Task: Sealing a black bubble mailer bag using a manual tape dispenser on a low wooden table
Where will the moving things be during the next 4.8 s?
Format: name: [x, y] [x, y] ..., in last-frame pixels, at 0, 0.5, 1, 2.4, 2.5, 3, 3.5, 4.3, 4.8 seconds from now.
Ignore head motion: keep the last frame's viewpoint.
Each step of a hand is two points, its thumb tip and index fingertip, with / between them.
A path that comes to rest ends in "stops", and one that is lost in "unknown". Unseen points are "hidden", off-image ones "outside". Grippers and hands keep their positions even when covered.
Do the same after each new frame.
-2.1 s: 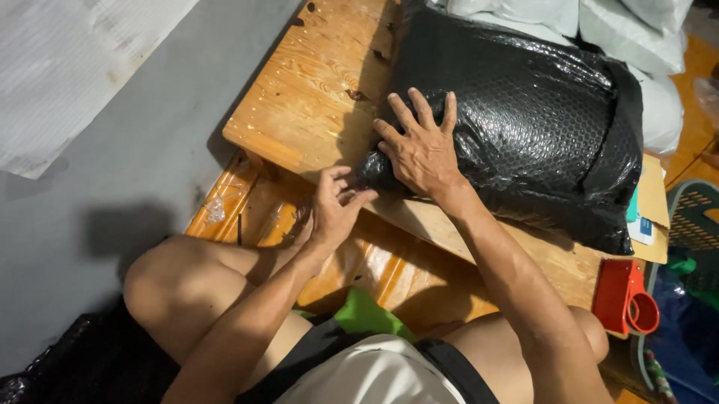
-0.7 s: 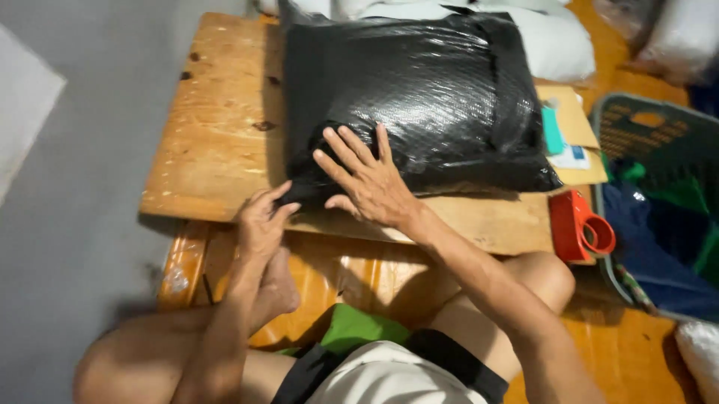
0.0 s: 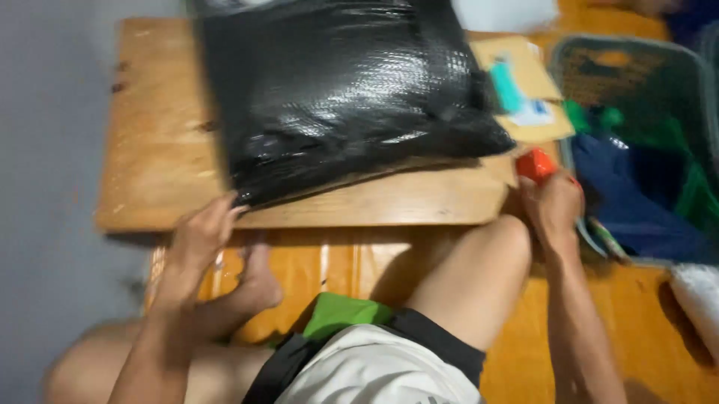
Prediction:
black bubble mailer bag: [343, 88] [345, 92] [343, 95] [352, 111] stops
red tape dispenser: [544, 174] [539, 175] [439, 233] [343, 295] [345, 297] [343, 297] [343, 308] [352, 297] [355, 295]
left hand: [237, 212]/[235, 195] [237, 208]/[227, 196] [236, 180]/[227, 218] [300, 273]/[301, 248] [300, 274]/[300, 249] [319, 266]/[312, 255] [314, 269]/[302, 257] [323, 268]/[308, 246] [326, 264]/[310, 243]
right hand: [525, 179]/[556, 181] [529, 180]/[551, 191] [440, 237]/[438, 223] [348, 306]/[351, 298] [349, 307]/[352, 299] [344, 333]/[353, 310] [346, 336]/[361, 319] [353, 326]/[369, 313] [352, 324]/[370, 308]

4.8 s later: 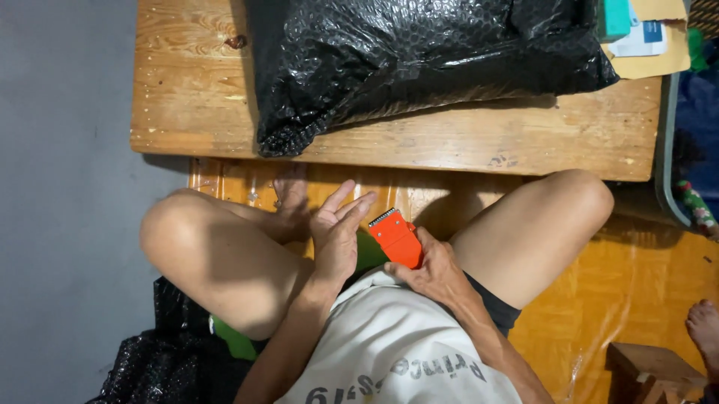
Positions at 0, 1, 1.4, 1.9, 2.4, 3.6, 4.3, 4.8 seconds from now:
black bubble mailer bag: [421, 36] [421, 36] [421, 36] [421, 36] [421, 36] [421, 36] [421, 36] outside
red tape dispenser: [397, 239] [399, 245] [389, 226] [386, 232] [416, 200] [626, 140] stops
clear tape piece: hidden hidden hidden hidden hidden [402, 187] [366, 200] [326, 154]
left hand: [367, 203]/[351, 180] [382, 215]/[394, 203] [360, 191]/[338, 163] [365, 193]/[339, 165] [457, 269]/[468, 258] [333, 231]/[361, 156] [323, 245]/[244, 169] [257, 112]/[251, 102]
right hand: [389, 267]/[410, 253] [382, 259]/[390, 252] [369, 264]/[393, 252] [381, 258]/[402, 246] [401, 213]/[413, 222] [417, 188]/[412, 163] [371, 198]/[383, 194] [324, 156]/[332, 126]

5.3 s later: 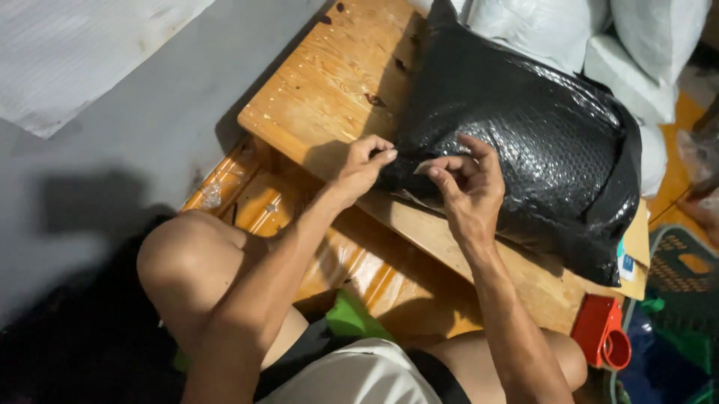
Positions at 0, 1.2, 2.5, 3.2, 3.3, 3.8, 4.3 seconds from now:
black bubble mailer bag: [519, 148] [504, 137] [509, 139] [516, 140] [517, 139] [521, 150] [537, 152]
clear tape piece: [424, 167] [396, 138] hidden hidden hidden hidden hidden
left hand: [395, 152]/[394, 148] [397, 142]/[394, 146] [396, 151]/[401, 140] [384, 184]/[369, 173] [380, 182]/[370, 172] [375, 181]/[368, 177] [387, 161]/[373, 173]
right hand: [429, 167]/[461, 132] [405, 142]/[418, 105] [403, 144]/[405, 138] [399, 148]/[401, 132] [399, 147]/[402, 128] [443, 254]/[449, 242] [533, 289]/[546, 280]

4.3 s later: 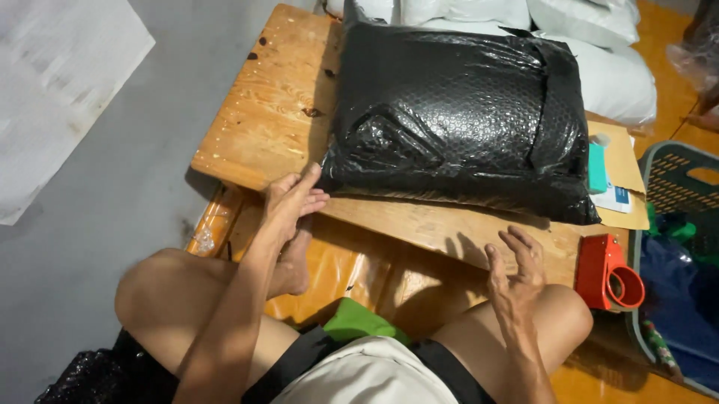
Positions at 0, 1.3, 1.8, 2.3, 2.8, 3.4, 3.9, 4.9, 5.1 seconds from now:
black bubble mailer bag: [458, 114] [441, 102] [459, 107] [482, 109] [488, 112] [468, 123] [460, 129] [469, 143] [469, 143]
red tape dispenser: [607, 273] [607, 273] [607, 273] [610, 255] [606, 262] [508, 282] [436, 307] [416, 308] [418, 306]
left hand: [317, 165]/[316, 180] [327, 176]/[324, 184] [352, 189]/[347, 193] [401, 216]/[395, 214] [414, 225]/[407, 222] [415, 223]/[403, 221] [416, 241]/[405, 225] [427, 257]/[406, 237] [422, 256]/[406, 241]
right hand: [488, 246]/[499, 234] [356, 168]/[366, 125] [492, 150]/[534, 116] [595, 244]/[636, 241] [587, 267]/[618, 275] [512, 283]/[507, 269] [444, 314]/[438, 302] [414, 323]/[417, 317] [406, 338]/[424, 318]

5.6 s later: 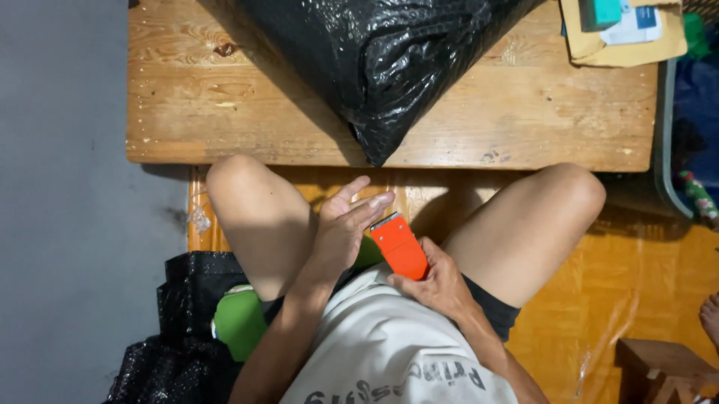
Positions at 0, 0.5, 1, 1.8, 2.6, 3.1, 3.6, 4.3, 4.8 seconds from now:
black bubble mailer bag: [376, 39] [376, 39] [376, 39] [376, 39] [376, 39] [376, 39] [376, 39] [376, 39] [392, 22]
red tape dispenser: [399, 247] [406, 244] [413, 246] [582, 105] [583, 116] stops
clear tape piece: hidden hidden hidden [408, 179] [409, 203] [398, 217] [412, 215] [405, 213] [409, 203]
left hand: [381, 202]/[367, 177] [382, 198]/[368, 172] [399, 228]/[393, 178] [338, 214]/[377, 155] [377, 247]/[381, 177] [403, 262]/[366, 182] [415, 221]/[374, 172] [402, 216]/[369, 177] [373, 160]/[358, 146]
right hand: [393, 278]/[409, 262] [394, 279]/[411, 267] [401, 272]/[414, 259] [567, 136]/[596, 121] [409, 209]/[416, 196] [405, 221]/[417, 208] [418, 213]/[436, 191] [413, 211]/[425, 194] [418, 208]/[437, 185]

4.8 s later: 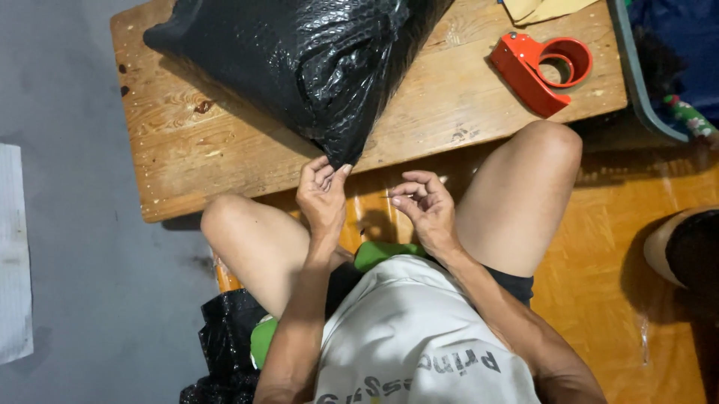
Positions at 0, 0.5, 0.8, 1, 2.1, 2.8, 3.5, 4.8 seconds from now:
black bubble mailer bag: [306, 43] [297, 43] [290, 48] [286, 48] [282, 44] [294, 44] [283, 59] [287, 53]
clear tape piece: [385, 198] [355, 186] [353, 179] [357, 180] [350, 178] [355, 171] [364, 172] [367, 163]
left hand: [343, 167]/[327, 158] [341, 168]/[331, 156] [338, 163]/[330, 158] [341, 164]/[332, 162] [338, 159]/[328, 155] [357, 153]/[341, 150] [350, 165]/[348, 165] [360, 155]/[357, 157]
right hand: [394, 200]/[407, 174] [363, 187]/[376, 159] [361, 180]/[374, 154] [367, 181]/[380, 155] [358, 179]/[373, 152] [362, 170]/[379, 147] [368, 177]/[382, 140] [372, 163]/[393, 134]

